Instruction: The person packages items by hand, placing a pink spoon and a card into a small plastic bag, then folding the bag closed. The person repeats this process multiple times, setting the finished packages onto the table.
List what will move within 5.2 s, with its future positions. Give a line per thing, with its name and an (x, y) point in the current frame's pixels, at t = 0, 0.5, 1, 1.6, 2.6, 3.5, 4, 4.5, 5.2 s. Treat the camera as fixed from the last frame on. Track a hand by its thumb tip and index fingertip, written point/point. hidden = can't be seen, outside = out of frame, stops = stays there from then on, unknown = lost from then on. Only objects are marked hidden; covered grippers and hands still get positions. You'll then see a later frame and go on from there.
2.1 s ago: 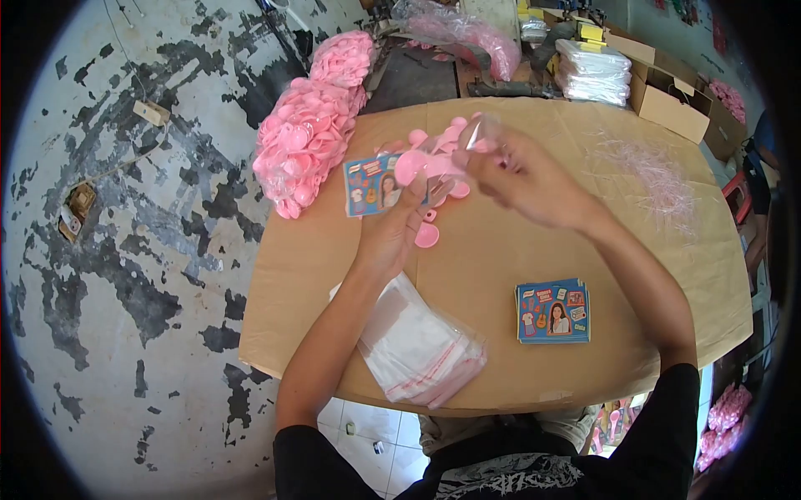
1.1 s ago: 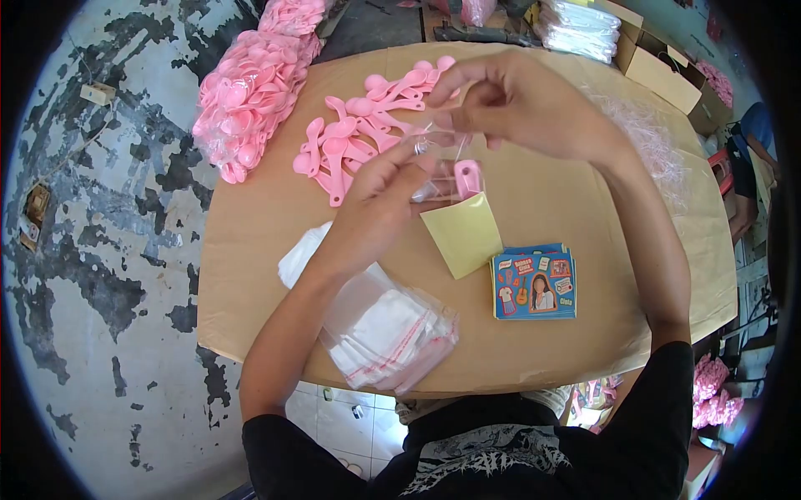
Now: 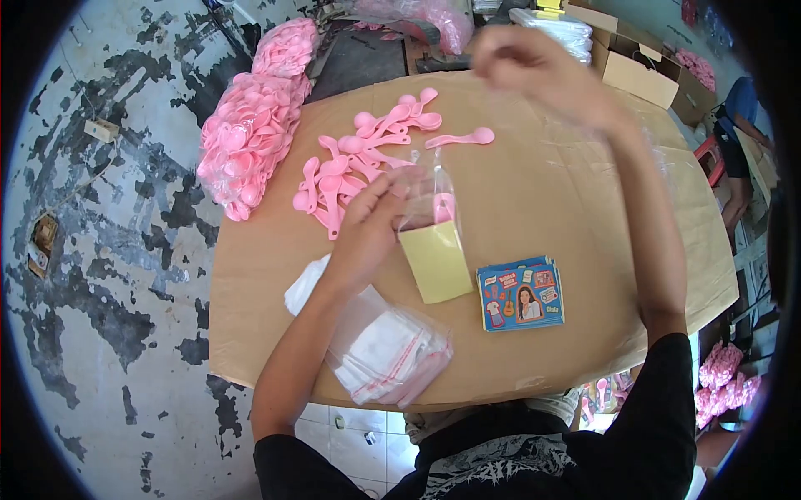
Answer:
clear plastic bag: (432, 231) (420, 221) (413, 230) (430, 238) (553, 283) hidden hidden hidden hidden
blue picture card with yellow back: (436, 261) (424, 243) (417, 248) (432, 246) (559, 291) hidden hidden hidden hidden
pink plastic spoon: (444, 212) (433, 192) (422, 199) (431, 197) (553, 219) hidden hidden hidden hidden
clear plastic bag: hidden hidden hidden hidden hidden (362, 301) (394, 318) (371, 191) (360, 196)
blue picture card with yellow back: (521, 295) (521, 295) (521, 295) (521, 295) (521, 295) (521, 295) (521, 295) (502, 267) (431, 185)
left hand: (401, 180)/(422, 167) (396, 176)/(418, 168) (387, 176)/(407, 163) (406, 200)/(420, 195) (308, 218)/(308, 183) (364, 378)/(363, 367) (403, 308)/(433, 272) (369, 178)/(381, 166) (359, 180)/(360, 151)
right hand: (483, 73)/(490, 76) (574, 39)/(556, 31) (425, 196)/(415, 186) (461, 196)/(437, 195) (571, 249)/(531, 214) (396, 277)/(402, 273) (447, 310)/(435, 296) (520, 270)/(521, 261) (437, 208)/(430, 210)

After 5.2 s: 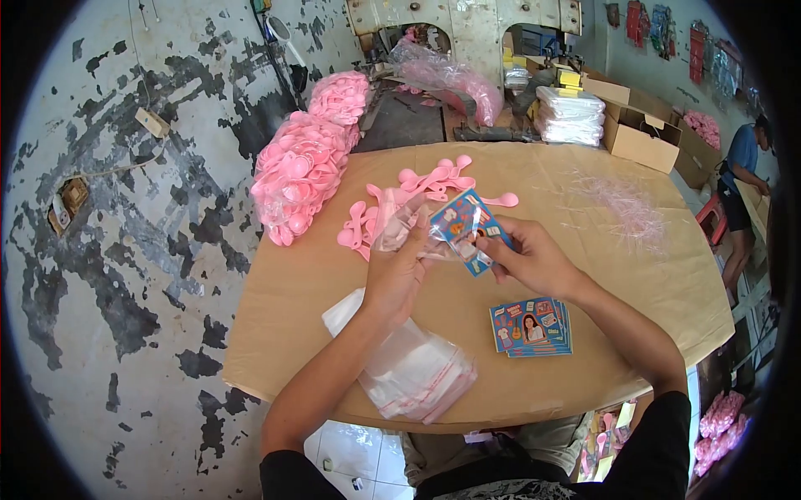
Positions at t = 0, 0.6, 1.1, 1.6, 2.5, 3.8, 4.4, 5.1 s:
clear plastic bag: (419, 231) (422, 230) (417, 237) (337, 201) (348, 197) (381, 205) (483, 211) (455, 267)
blue picture card with yellow back: (472, 231) (438, 238) (407, 234) (307, 205) (318, 203) (347, 216) (478, 235) (457, 305)
pink plastic spoon: hidden hidden hidden hidden (454, 159) (408, 194) (482, 216) (446, 263)
left hand: (424, 216)/(421, 196) (444, 228)/(439, 202) (431, 227)/(438, 194) (329, 187)/(323, 170) (336, 186)/(330, 168) (384, 207)/(366, 187) (453, 248)/(458, 214) (424, 222)/(439, 212)
right hand: (480, 245)/(473, 248) (461, 243)/(457, 246) (440, 237)/(442, 239) (395, 179)/(393, 189) (450, 156)/(447, 164) (417, 180)/(407, 182) (491, 165)/(502, 173) (455, 190)/(444, 169)

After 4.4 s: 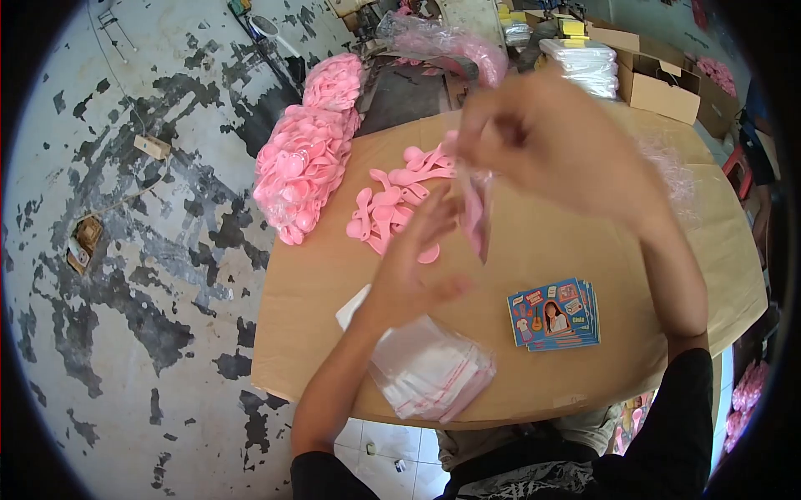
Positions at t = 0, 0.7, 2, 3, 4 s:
clear plastic bag: (474, 200) (459, 259) (460, 251) (476, 259) (473, 274)
blue picture card with yellow back: (477, 225) (468, 296) (464, 272) (477, 275) (473, 285)
pink plastic spoon: (473, 206) (450, 256) (453, 230) (462, 235) (461, 239)
left hand: (451, 241)/(455, 200) (418, 213)/(437, 198) (433, 214)/(448, 205) (444, 220)/(463, 213) (456, 255)/(447, 247)
right hand: (475, 142)/(495, 149) (446, 173)/(431, 150) (605, 155)/(600, 141) (478, 225)/(467, 226) (506, 233)/(492, 238)

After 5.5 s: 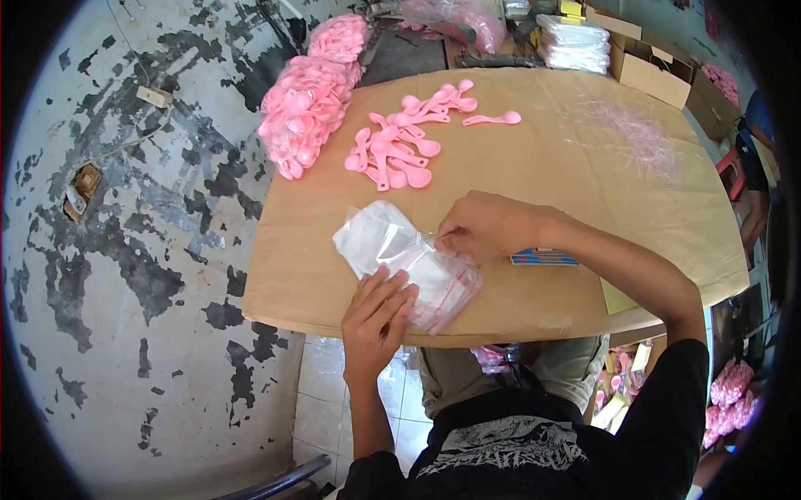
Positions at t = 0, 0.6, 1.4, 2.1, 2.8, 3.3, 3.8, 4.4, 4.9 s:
clear plastic bag: (413, 256) (455, 251) (391, 124) (372, 120) (396, 133) (416, 135) (429, 142) (431, 148) (393, 127)
blue picture card with yellow back: (531, 232) (531, 232) (507, 118) (484, 125) (476, 144) (474, 180) (451, 152) (406, 155) (366, 136)
pink plastic spoon: (492, 119) (492, 119) (492, 119) (492, 119) (492, 119) (492, 119) (492, 119) (492, 119) (483, 135)
left hand: (405, 303)/(409, 288) (431, 243)/(457, 218) (399, 103)/(407, 92) (386, 107)/(391, 101) (416, 119)/(415, 108) (437, 131)/(440, 122) (440, 132)/(442, 124) (429, 149)/(422, 110) (393, 121)/(384, 96)
right hand: (446, 244)/(450, 241) (543, 284)/(533, 264) (519, 118)/(517, 110) (508, 124)/(491, 104) (475, 125)/(466, 126) (472, 159)/(479, 162) (463, 150)/(467, 163) (443, 141)/(441, 153) (489, 136)/(484, 124)

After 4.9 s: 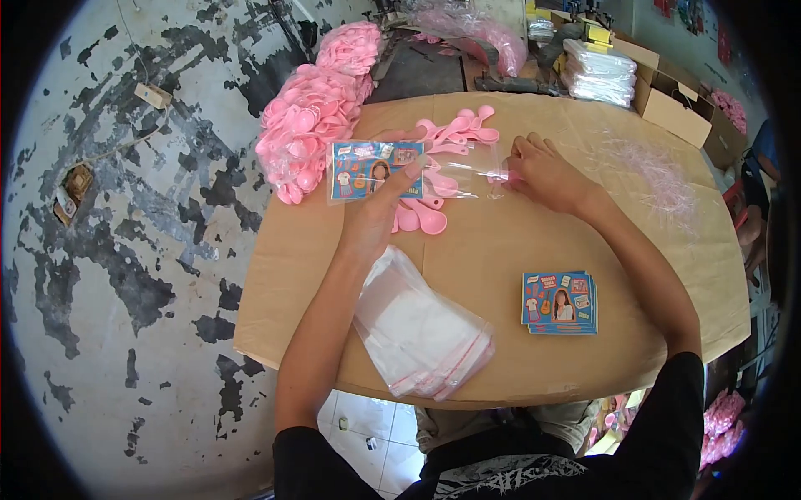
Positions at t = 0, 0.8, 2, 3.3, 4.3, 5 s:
clear plastic bag: (413, 171) (448, 197) (585, 229) (495, 260) (493, 215) (492, 223)
blue picture card with yellow back: (377, 170) (416, 194) (581, 220) (492, 284) (496, 238) (492, 234)
pink plastic spoon: (507, 176) (483, 201) (595, 239) (492, 238) (480, 199) (471, 190)
left hand: (414, 165)/(403, 131) (446, 187)/(451, 144) (546, 293)/(513, 177) (476, 229)/(489, 190) (464, 184)/(478, 174) (464, 188)/(473, 172)
right hand: (514, 179)/(509, 164) (513, 197)/(510, 181) (580, 221)/(579, 158) (512, 210)/(515, 190) (504, 218)/(488, 195) (507, 186)/(493, 182)

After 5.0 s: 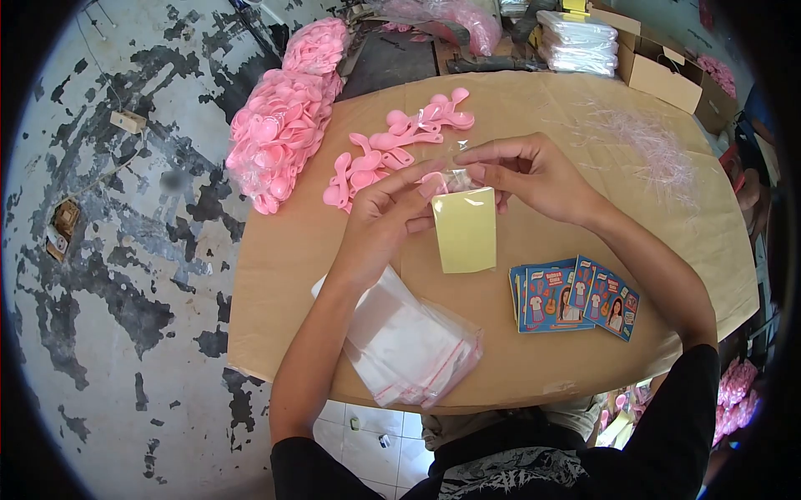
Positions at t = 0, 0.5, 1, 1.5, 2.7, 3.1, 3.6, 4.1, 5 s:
clear plastic bag: (464, 217) (459, 224) (461, 239) (459, 229) hidden hidden hidden hidden hidden
blue picture card with yellow back: (466, 230) (459, 233) (461, 248) (460, 239) hidden hidden hidden hidden hidden
clear plastic bag: hidden hidden hidden hidden (446, 320) (427, 354) (376, 356) (390, 345) (410, 321)
blue picture card with yellow back: (611, 304) (611, 304) (611, 304) (611, 304) (611, 304) (611, 304) (593, 282) (532, 286) (517, 298)
left hand: (428, 183)/(440, 163) (425, 187)/(438, 178) (418, 201)/(431, 205) (445, 229)/(428, 201) (394, 381)/(393, 369) (433, 358)/(460, 313) (427, 364)/(430, 325) (442, 354)/(442, 304) (407, 351)/(441, 301)
right hand: (477, 175)/(461, 172) (502, 189)/(485, 191) (506, 198)/(488, 202) (486, 179)/(467, 156) (433, 281)/(439, 267) (552, 355)/(546, 323) (613, 301)/(608, 296) (548, 335)/(535, 324) (543, 349)/(527, 333)

